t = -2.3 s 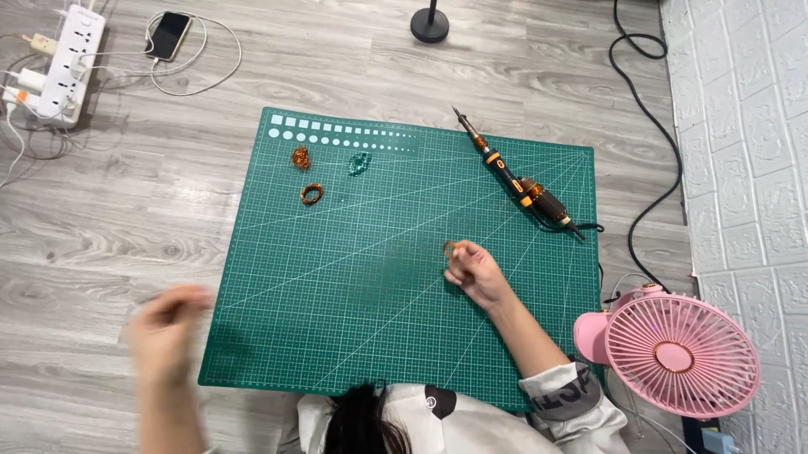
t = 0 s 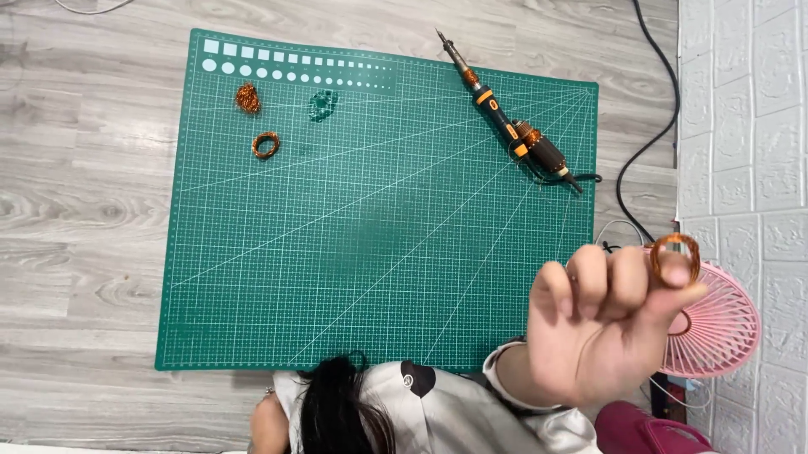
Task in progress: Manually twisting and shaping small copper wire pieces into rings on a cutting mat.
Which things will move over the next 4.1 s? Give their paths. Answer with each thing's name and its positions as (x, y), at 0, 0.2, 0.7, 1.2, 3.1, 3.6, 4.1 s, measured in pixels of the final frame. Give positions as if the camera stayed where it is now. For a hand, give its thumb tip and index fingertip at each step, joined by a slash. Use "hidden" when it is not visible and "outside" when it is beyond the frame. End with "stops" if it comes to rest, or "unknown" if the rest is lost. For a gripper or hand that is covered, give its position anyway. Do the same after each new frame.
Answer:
copper wire ring: (675, 261) (681, 240) (658, 212) (673, 201) (658, 204) (659, 195) (656, 196)
right hand: (698, 294)/(676, 280) (702, 271)/(682, 259) (681, 239)/(663, 227) (694, 228)/(679, 216) (680, 224)/(668, 217) (681, 214)/(669, 206) (679, 212)/(665, 205)

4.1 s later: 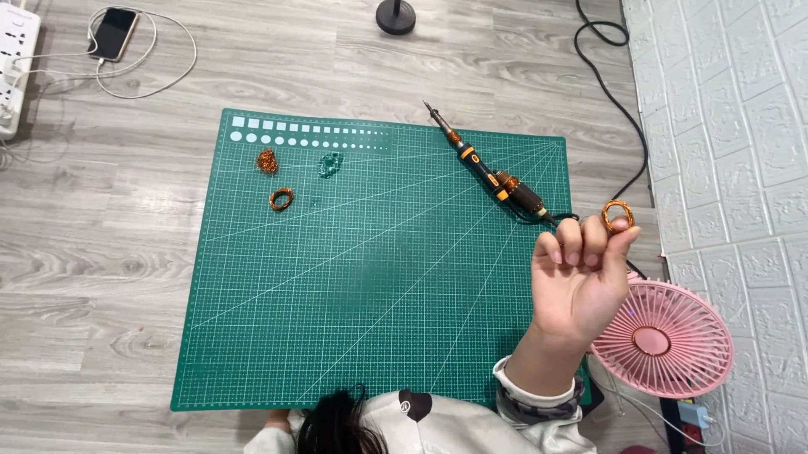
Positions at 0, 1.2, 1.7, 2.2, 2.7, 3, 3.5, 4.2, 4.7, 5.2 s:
copper wire ring: (617, 217) (572, 204) (472, 253) (456, 245) (453, 237) (463, 238) (459, 232) (453, 222) (454, 232) (452, 235)
left hand: (161, 437)/(160, 447) (459, 266)/(393, 185) (464, 267)/(473, 235) (442, 240)/(450, 234) (442, 227)/(447, 224) (452, 220)/(460, 221) (468, 230)/(477, 236) (450, 206)/(454, 207) (451, 212)/(457, 215) (451, 222)/(463, 214)
right hand: (638, 230)/(625, 224) (595, 214)/(579, 216) (485, 261)/(475, 261) (480, 244)/(455, 242) (478, 244)/(455, 236) (475, 251)/(461, 242) (468, 260)/(467, 263) (469, 236)/(464, 231) (463, 248)/(459, 244) (456, 254)/(464, 242)

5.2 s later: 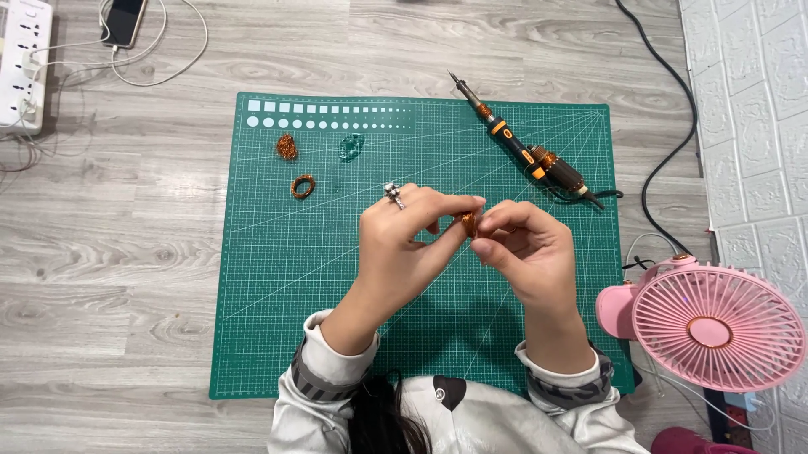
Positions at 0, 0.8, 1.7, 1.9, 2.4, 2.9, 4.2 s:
copper wire ring: (470, 223) (450, 212) (466, 221) (469, 217) (464, 221) (466, 223) (482, 221)
left hand: (467, 210)/(481, 202) (457, 194)/(455, 197) (471, 207)/(463, 210) (470, 207)/(460, 213) (465, 214)/(456, 216) (471, 212)/(449, 229) (484, 207)/(472, 226)
right hand: (475, 241)/(483, 228) (473, 227)/(474, 214) (475, 224)/(478, 220) (475, 215)/(475, 205) (477, 213)/(475, 210) (479, 219)/(476, 210) (499, 209)/(491, 196)

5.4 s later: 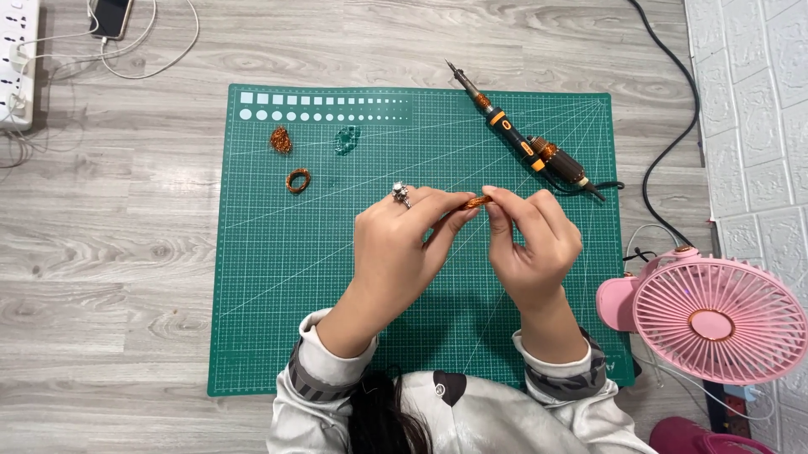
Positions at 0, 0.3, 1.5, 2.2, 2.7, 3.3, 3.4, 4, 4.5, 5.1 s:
copper wire ring: (475, 202) (470, 202) (470, 207) (493, 189) (489, 191) (489, 202) (489, 204) (488, 217) (505, 231) (492, 194)
left hand: (464, 205)/(470, 198) (461, 204)/(467, 199) (463, 207)/(463, 204) (499, 196)/(495, 187) (497, 195)/(491, 161) (458, 195)/(454, 196) (457, 192)/(458, 195) (475, 206)/(480, 211) (494, 216)/(499, 221) (485, 190)/(487, 184)
right hand: (491, 193)/(483, 185) (486, 194)/(479, 187) (486, 204)/(474, 199) (506, 199)/(495, 174) (500, 183)/(487, 171) (471, 194)/(460, 193) (471, 197)/(462, 194) (489, 224)/(483, 212) (515, 242)/(508, 230) (499, 198)/(492, 186)

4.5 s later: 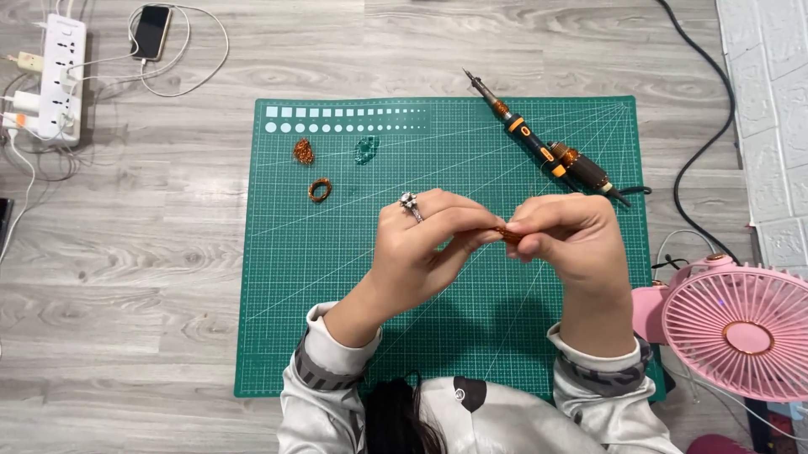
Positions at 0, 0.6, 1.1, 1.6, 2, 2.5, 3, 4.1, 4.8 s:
copper wire ring: (508, 235) (494, 199) (481, 204) (481, 202) (486, 205) (497, 212) hidden (476, 203) (475, 210)
left hand: (494, 221)/(498, 226) (486, 195)/(488, 189) (478, 207)/(485, 194) (477, 197)/(480, 194) (484, 200)/(485, 192) (494, 212)/(492, 204) (482, 215)/(494, 218) (462, 195)/(474, 189) (464, 196)/(472, 198)
right hand: (520, 246)/(514, 234) (502, 202)/(495, 191) (497, 195)/(489, 197) (512, 216)/(506, 215) (497, 223)/(495, 201) (498, 229)/(498, 229) (496, 241)/(488, 245) (502, 220)/(476, 204) (492, 205)/(495, 202)

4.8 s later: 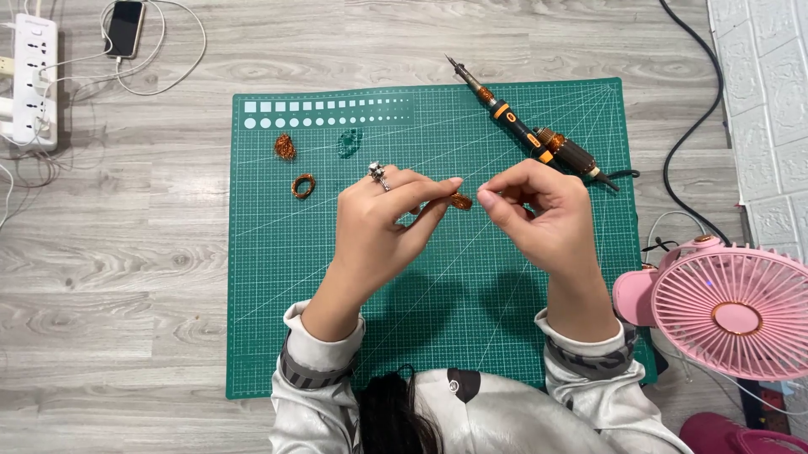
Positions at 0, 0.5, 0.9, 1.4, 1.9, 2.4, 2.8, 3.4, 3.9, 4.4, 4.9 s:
copper wire ring: (460, 202) (460, 199) (461, 198) (463, 207) (478, 205) (483, 211) (476, 212) (473, 209) (481, 198) (478, 210) (483, 216)
left hand: (447, 188)/(456, 189) (445, 187)/(454, 188) (447, 189)/(459, 180) (447, 198)/(457, 198) (467, 204)/(474, 190) (473, 191)/(487, 195) (468, 200)/(468, 204) (464, 198)/(470, 197) (469, 196)/(477, 184) (467, 205)/(480, 200) (473, 220)/(478, 209)
right hand: (478, 195)/(482, 192) (480, 199)/(479, 196) (479, 202)/(479, 203) (478, 213)/(481, 215) (477, 222)/(484, 219) (485, 219)/(485, 221) (473, 220)/(477, 216) (474, 221)/(475, 215) (481, 206)/(477, 204) (477, 214)/(474, 218) (485, 216)/(482, 226)

